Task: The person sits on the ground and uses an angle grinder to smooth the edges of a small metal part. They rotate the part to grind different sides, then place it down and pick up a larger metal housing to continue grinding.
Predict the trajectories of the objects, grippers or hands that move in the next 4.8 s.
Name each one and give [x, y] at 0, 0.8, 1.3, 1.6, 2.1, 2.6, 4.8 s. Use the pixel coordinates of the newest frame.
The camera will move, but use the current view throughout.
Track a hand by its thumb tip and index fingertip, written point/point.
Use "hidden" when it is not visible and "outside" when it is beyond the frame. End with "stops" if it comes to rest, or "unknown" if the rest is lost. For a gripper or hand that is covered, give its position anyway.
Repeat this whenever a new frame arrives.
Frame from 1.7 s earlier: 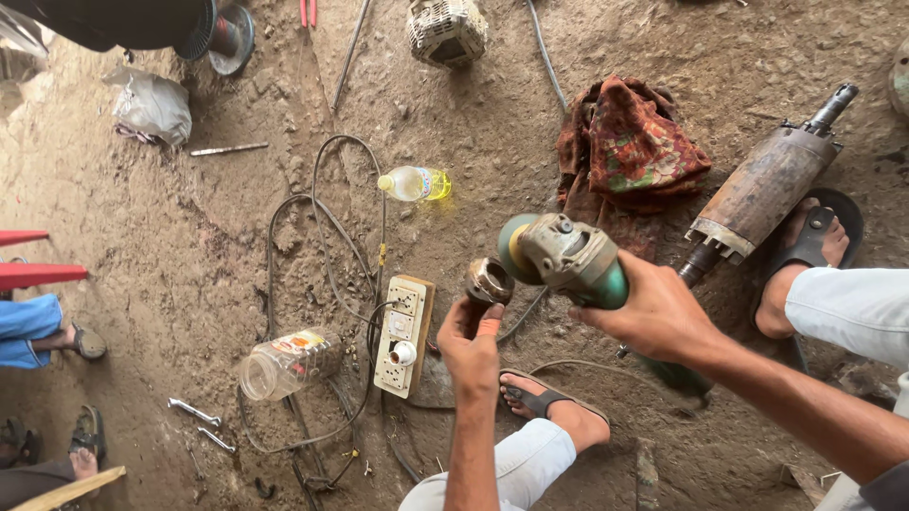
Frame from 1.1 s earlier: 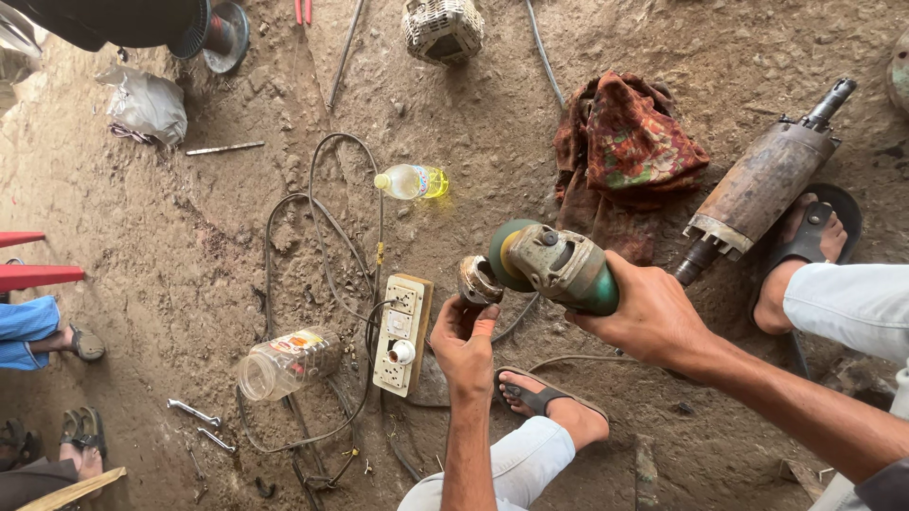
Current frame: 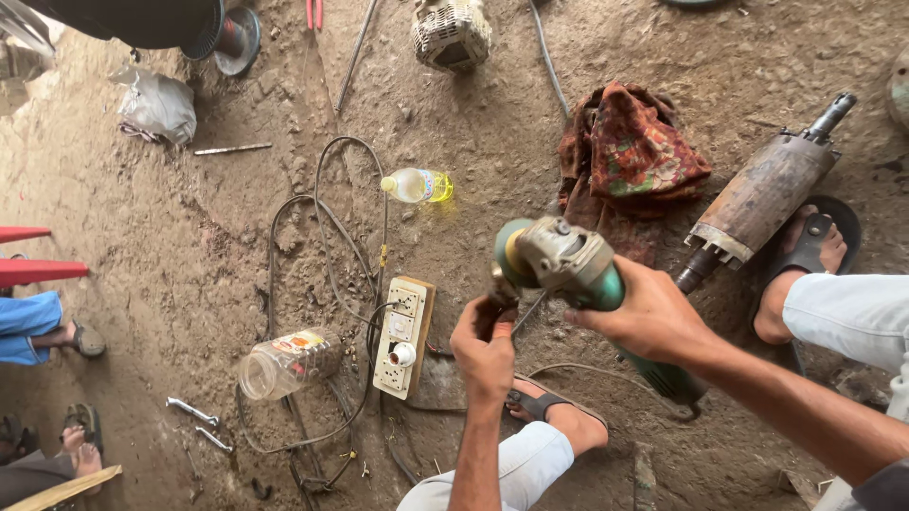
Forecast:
green angle grinder: [596, 281] [594, 280] [594, 280] [593, 281] [595, 279] [596, 276] [624, 209]
left hand: [509, 311]/[500, 298] [505, 309]/[495, 297] [506, 313]/[496, 301] [505, 312]/[495, 299] [496, 308]/[486, 297] [495, 309]/[492, 296] [497, 234]/[500, 246]
right hand: [564, 317]/[586, 278] [573, 315]/[594, 269] [574, 316]/[593, 265] [570, 316]/[592, 268] [576, 315]/[594, 266] [574, 311]/[594, 262] [620, 207]/[618, 177]

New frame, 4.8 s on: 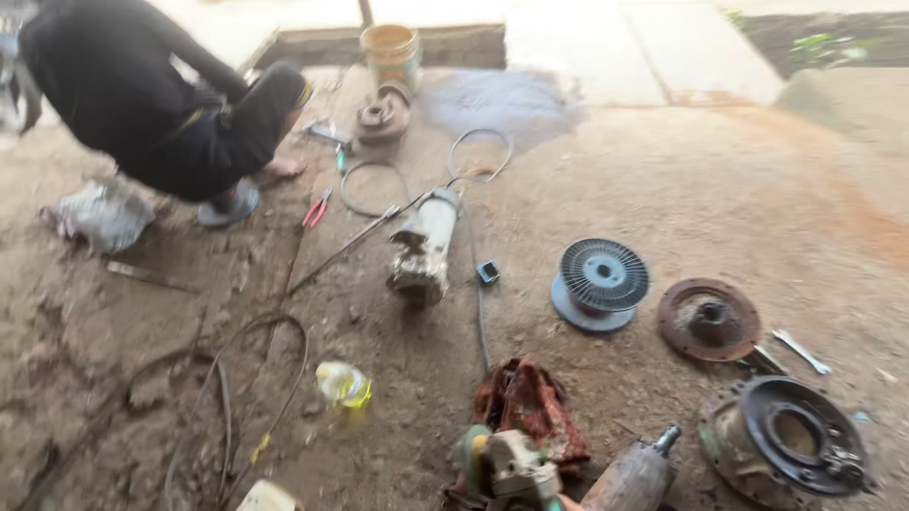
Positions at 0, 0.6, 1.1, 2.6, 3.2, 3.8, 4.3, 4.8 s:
green angle grinder: [523, 476] outside outside outside outside [536, 509] [538, 467] [535, 495]
small metal flanged bushing: hidden [438, 486] outside outside stops
left hand: [395, 468]/[391, 482] [430, 475]/[433, 472] outside/[397, 507] outside/[369, 476] outside/[427, 509] outside outside outside
right hand: [520, 472]/[521, 443] outside outside outside outside/[480, 505] outside/[513, 483] [509, 486]/[530, 433] outside/[513, 475]

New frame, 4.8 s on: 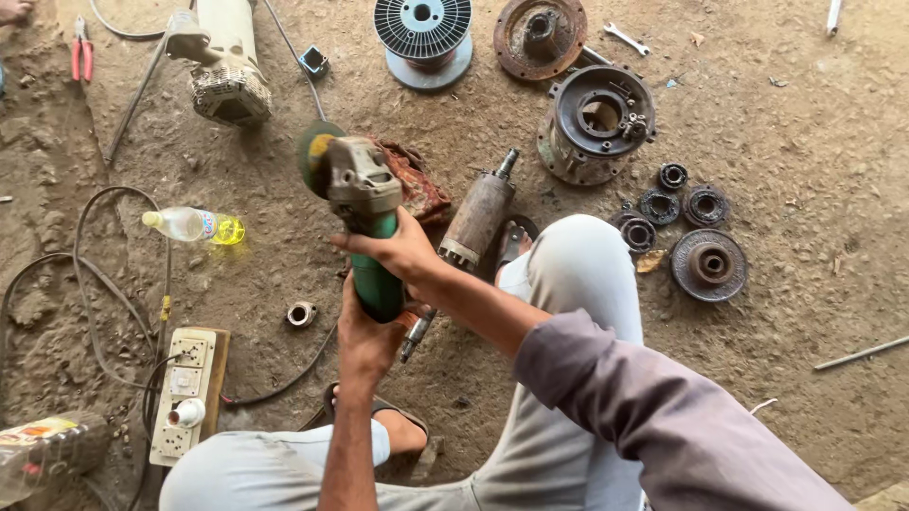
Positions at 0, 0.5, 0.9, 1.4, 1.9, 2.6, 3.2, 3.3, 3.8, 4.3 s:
green angle grinder: [369, 220] [367, 232] [343, 210] [210, 253] [185, 294] [162, 305] [195, 309] [203, 314] [213, 347] [231, 365]
left hand: [423, 308]/[366, 263] [427, 300]/[393, 273] [405, 284]/[371, 259] [292, 269]/[279, 259] [268, 293]/[249, 289] [240, 297]/[230, 300] [269, 321]/[260, 314] [269, 335]/[250, 325] [267, 382]/[256, 370] [289, 405]/[276, 384]
right hand: [332, 243]/[348, 214] [347, 258]/[358, 231] [380, 222]/[382, 210] [449, 182]/[443, 177] [442, 240]/[428, 220] [481, 243]/[458, 227] [648, 180]/[607, 161] [737, 122]/[703, 128] [616, 211]/[630, 213] [537, 198]/[558, 191]

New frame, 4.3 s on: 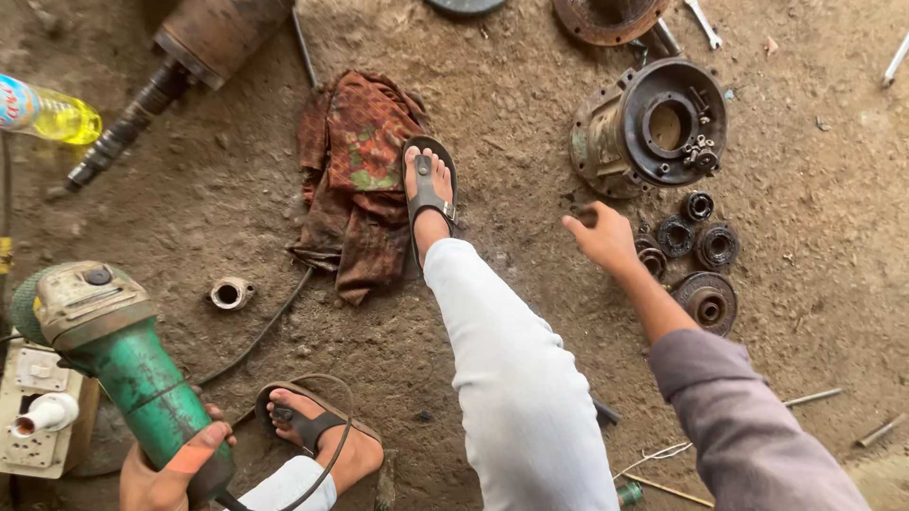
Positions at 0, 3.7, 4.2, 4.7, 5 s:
green angle grinder: [131, 372] [294, 361] [293, 351] [129, 338] [102, 382]
rusty round metal housing cover: [608, 9] hidden [571, 37] [531, 154] [525, 205]
left hand: [218, 430]/[196, 391] [328, 372]/[301, 353] [360, 392]/[334, 358] [261, 457]/[231, 419] [241, 478]/[198, 429]

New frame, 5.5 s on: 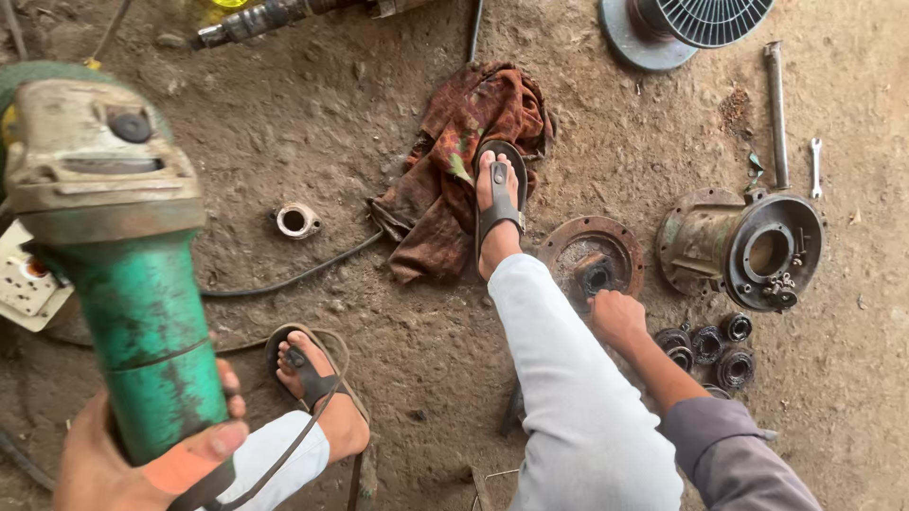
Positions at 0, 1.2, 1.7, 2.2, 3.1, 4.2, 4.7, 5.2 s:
green angle grinder: [131, 284] [59, 413] outside outside outside [19, 358] [8, 339] outside
rusty round metal housing cover: [589, 265] [667, 160] [493, 192] [468, 408] [435, 312] [440, 271] [410, 247] [419, 299]
left hand: [231, 430]/[197, 359] [143, 435]/[83, 354] [117, 502]/[64, 438] outside/[39, 441] outside/[36, 490] [184, 484]/[125, 383] [177, 488]/[126, 405] [137, 494]/[87, 401]
right hand: [580, 290]/[595, 303] [684, 149]/[716, 151] [528, 187]/[550, 189] [483, 395]/[497, 398] [460, 304]/[479, 328] [465, 249]/[487, 225] [446, 251]/[450, 249] [454, 349]/[455, 318]

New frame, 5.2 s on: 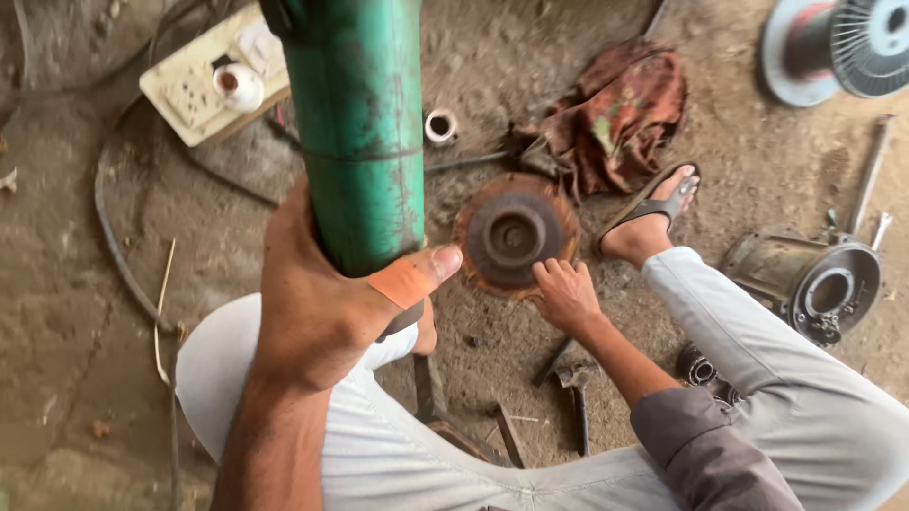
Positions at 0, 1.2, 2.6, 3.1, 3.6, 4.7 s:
green angle grinder: [355, 114] [547, 123] [657, 160] [629, 274] [603, 271] [661, 261]
rusty round metal housing cover: [516, 236] [518, 254] stops
left hand: [450, 257]/[416, 176] [558, 265]/[530, 202] [619, 246]/[592, 185] [583, 238]/[546, 189] [548, 120]/[524, 100] [561, 109]/[536, 78]
right hand: [523, 292]/[533, 265] [663, 191]/[655, 176] [704, 129]/[640, 130] [600, 260]/[612, 250] [577, 255]/[606, 245] [639, 250]/[643, 242]

